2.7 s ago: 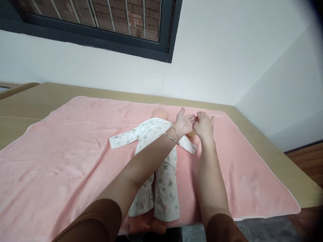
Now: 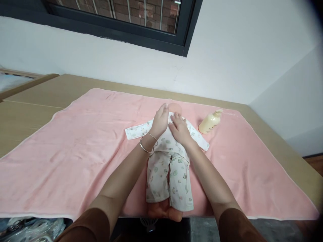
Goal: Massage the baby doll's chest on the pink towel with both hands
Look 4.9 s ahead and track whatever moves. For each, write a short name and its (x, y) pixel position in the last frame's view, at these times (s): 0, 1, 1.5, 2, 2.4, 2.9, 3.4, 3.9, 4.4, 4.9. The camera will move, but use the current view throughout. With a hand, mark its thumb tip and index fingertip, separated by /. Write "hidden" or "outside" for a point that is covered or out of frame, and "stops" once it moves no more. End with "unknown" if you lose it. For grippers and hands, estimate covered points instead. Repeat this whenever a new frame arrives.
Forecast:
left hand: (167, 104)/(171, 106) (165, 113)/(169, 117) (166, 115)/(169, 118) (170, 122)/(168, 118) (171, 122)/(167, 117) (171, 122)/(166, 120) stops
right hand: (170, 122)/(170, 114) (168, 125)/(166, 118) (173, 122)/(177, 116) (174, 127)/(173, 126) (176, 122)/(180, 119) (176, 123)/(178, 121) (175, 123)/(178, 120) (175, 123)/(177, 123) (175, 123)/(179, 120) (175, 123)/(178, 119)

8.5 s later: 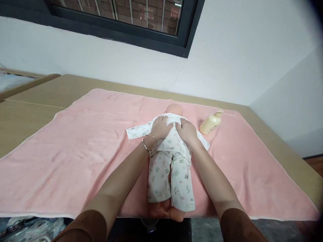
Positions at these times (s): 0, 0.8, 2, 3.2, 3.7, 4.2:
left hand: (171, 123)/(168, 118) (167, 120)/(169, 118) (192, 110)/(205, 111) (160, 111)/(164, 110) (189, 121)/(193, 114) (181, 113)/(187, 106)
right hand: (178, 123)/(179, 120) (171, 125)/(173, 116) (217, 122)/(209, 112) (181, 119)/(176, 116) (190, 118)/(187, 103) (177, 131)/(178, 104)

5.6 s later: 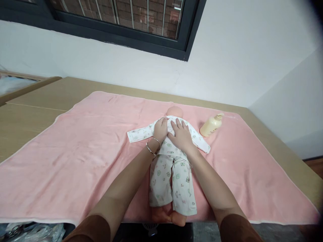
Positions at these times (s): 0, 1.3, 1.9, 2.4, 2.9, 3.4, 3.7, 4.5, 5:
left hand: (165, 117)/(170, 120) (170, 124)/(172, 125) (170, 125)/(171, 127) (169, 125)/(172, 124) (168, 124)/(171, 123) (168, 124)/(170, 120) (169, 124)/(171, 122) (165, 124)/(170, 122) (166, 123)/(169, 121)
right hand: (167, 133)/(171, 122) (178, 127)/(179, 129) (179, 127)/(178, 130) (179, 127)/(180, 127) (179, 125)/(180, 125) (179, 125)/(181, 123) (179, 126)/(181, 121) (178, 128)/(180, 123) (178, 126)/(180, 121)

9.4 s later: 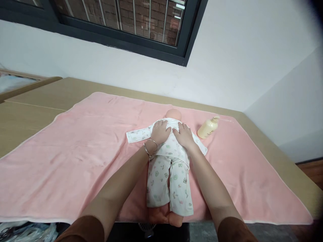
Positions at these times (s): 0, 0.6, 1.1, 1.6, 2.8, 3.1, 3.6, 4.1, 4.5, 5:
left hand: (169, 127)/(167, 122) (162, 119)/(166, 116) (165, 120)/(166, 117) (171, 111)/(178, 109) (176, 116)/(189, 121) (171, 108)/(190, 110) (192, 141)/(201, 126) (214, 161)/(209, 118) (167, 110)/(168, 105) (164, 118)/(168, 120)
right hand: (174, 128)/(179, 122) (168, 130)/(171, 121) (166, 132)/(166, 124) (218, 123)/(218, 107) (192, 119)/(188, 109) (172, 135)/(176, 113) (171, 170)/(178, 130) unknown

